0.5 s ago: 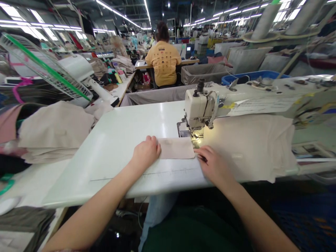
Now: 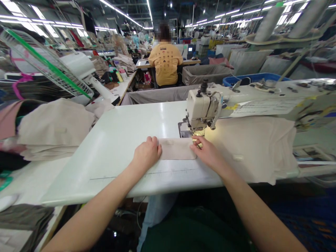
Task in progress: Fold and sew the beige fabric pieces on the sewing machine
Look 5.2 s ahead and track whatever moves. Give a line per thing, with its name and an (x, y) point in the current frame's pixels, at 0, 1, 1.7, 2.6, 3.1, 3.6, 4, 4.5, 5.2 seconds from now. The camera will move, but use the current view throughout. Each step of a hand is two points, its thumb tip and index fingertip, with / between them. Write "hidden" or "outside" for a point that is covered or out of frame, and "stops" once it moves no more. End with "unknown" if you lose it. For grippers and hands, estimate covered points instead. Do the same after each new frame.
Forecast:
folded beige fabric piece: (176, 149) (175, 149) (173, 143) (175, 141) (176, 140) (175, 128) (174, 127) (174, 130) (195, 160)
small dark metal thread snips: (198, 146) (197, 160) (198, 158) (199, 155) hidden hidden hidden hidden (198, 159)
left hand: (158, 145)/(154, 145) (158, 144)/(155, 144) (194, 146)/(194, 141) (194, 148)/(196, 141) (194, 156)/(195, 156) (192, 140)/(190, 144) (191, 139)/(192, 141) (189, 140)/(192, 137) (191, 151)/(193, 151)
right hand: (192, 145)/(191, 138) (196, 158)/(191, 157) (201, 157)/(194, 155) (199, 155)/(195, 153) (201, 155)/(195, 152) (198, 145)/(193, 144) (199, 149)/(193, 146) (200, 150)/(194, 148) (201, 157)/(195, 154)

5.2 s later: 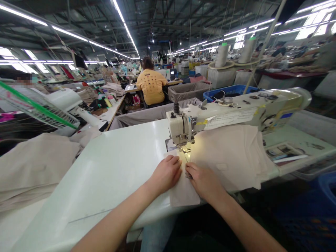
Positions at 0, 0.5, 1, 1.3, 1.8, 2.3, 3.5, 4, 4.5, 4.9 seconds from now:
folded beige fabric piece: (182, 179) (178, 165) (178, 160) (177, 159) (177, 158) (176, 157) (164, 140) stops
folded beige fabric piece: hidden hidden hidden hidden hidden hidden (208, 166) (174, 185) (163, 177) (161, 175)
small dark metal thread snips: (188, 176) (184, 163) (193, 173) (193, 172) (193, 173) (193, 174) (215, 204) (192, 212) (199, 189) (190, 174)
left hand: (180, 169)/(182, 168) (176, 156)/(177, 157) (182, 176)/(186, 170) (182, 176)/(186, 170) (182, 177)/(186, 170) (180, 180)/(183, 168) (206, 190)/(206, 167) (161, 213)/(172, 200) (143, 184)/(148, 187) (141, 175)/(147, 176)
right hand: (190, 174)/(185, 171) (186, 162)/(184, 164) (193, 172)/(189, 172) (194, 172)/(189, 172) (195, 173)/(189, 171) (196, 173)/(188, 170) (216, 197)/(209, 202) (192, 209)/(187, 213) (188, 196)/(184, 191) (179, 176)/(188, 174)

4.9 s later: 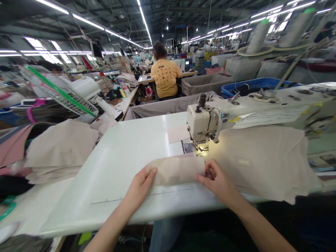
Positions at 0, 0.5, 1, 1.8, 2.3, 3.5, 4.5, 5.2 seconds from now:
folded beige fabric piece: (177, 171) (177, 172) (176, 175) (178, 179) (177, 178) (175, 176) (190, 148) (190, 148)
small dark metal thread snips: (209, 174) (213, 178) (207, 175) (208, 177) (208, 177) (205, 170) (201, 174) (201, 170)
left hand: (157, 168)/(162, 169) (157, 172)/(160, 177) (151, 178)/(145, 163) (152, 181)/(159, 177) (152, 180)/(159, 177) (156, 177)/(157, 176) (192, 142)/(193, 139) (191, 142)/(192, 139)
right hand: (197, 175)/(206, 173) (200, 175)/(206, 179) (196, 173)/(195, 173) (197, 176)/(196, 175) (196, 176)/(196, 177) (198, 169)/(195, 172) (199, 171)/(199, 168) (200, 169)/(199, 169)

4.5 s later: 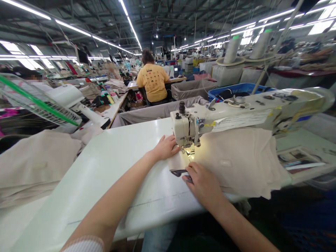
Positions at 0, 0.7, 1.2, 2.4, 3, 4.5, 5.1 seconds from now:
folded beige fabric piece: (177, 154) (177, 154) (175, 150) (172, 141) (163, 171) (161, 152) (169, 176)
small dark metal thread snips: (188, 179) (188, 176) (189, 176) (188, 170) (194, 179) (188, 178) (205, 179)
left hand: (179, 148)/(181, 144) (179, 147)/(180, 144) (183, 170)/(186, 170) (178, 158)/(183, 153) (185, 180)/(189, 173) (180, 157)/(183, 154) (154, 160)/(154, 159)
right hand: (186, 177)/(186, 174) (187, 175)/(187, 174) (189, 173)/(186, 169) (188, 169)/(184, 166) (193, 177)/(188, 173) (189, 176)/(184, 169) (203, 176)/(193, 168)

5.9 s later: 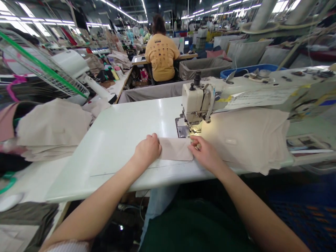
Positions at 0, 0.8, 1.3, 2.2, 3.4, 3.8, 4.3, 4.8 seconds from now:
folded beige fabric piece: (175, 149) (172, 149) (174, 149) (170, 139) (170, 137) (170, 129) (169, 125) (168, 133)
small dark metal thread snips: (197, 147) (192, 152) (195, 163) (196, 151) (197, 153) (196, 149) (194, 145) (196, 147)
left hand: (157, 143)/(154, 141) (166, 151)/(153, 143) (165, 147)/(155, 143) (189, 143)/(193, 135) (189, 152)/(193, 150) (188, 140)/(189, 143) (187, 135)/(190, 134) (188, 138)/(188, 135)
right hand: (190, 146)/(189, 138) (188, 155)/(187, 135) (199, 162)/(189, 161) (198, 151)/(193, 151) (200, 152)/(192, 149) (197, 142)/(191, 142) (197, 145)/(190, 142) (197, 147)/(191, 143)

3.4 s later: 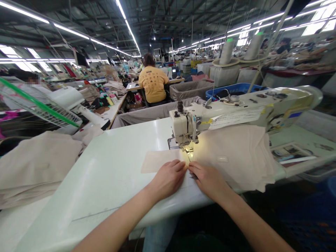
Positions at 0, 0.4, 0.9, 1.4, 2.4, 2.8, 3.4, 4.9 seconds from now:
folded beige fabric piece: (164, 161) (163, 152) (162, 148) (161, 157) (184, 184) (162, 145) (161, 145) (184, 183)
small dark metal thread snips: (193, 175) (191, 171) (189, 167) (191, 169) (193, 177) (192, 176) (190, 173) (190, 172)
left hand: (184, 176)/(188, 172) (182, 163)/(183, 165) (180, 157)/(184, 155) (182, 160)/(182, 157) (187, 174)/(186, 172) (178, 157)/(179, 148) (178, 157)/(178, 147) (185, 161)/(184, 159)
right hand: (196, 174)/(188, 172) (191, 164)/(186, 163) (192, 167)/(185, 164) (192, 169)/(186, 164) (193, 175)/(188, 171) (191, 174)/(187, 173) (192, 173)/(188, 172) (193, 172)/(186, 168)

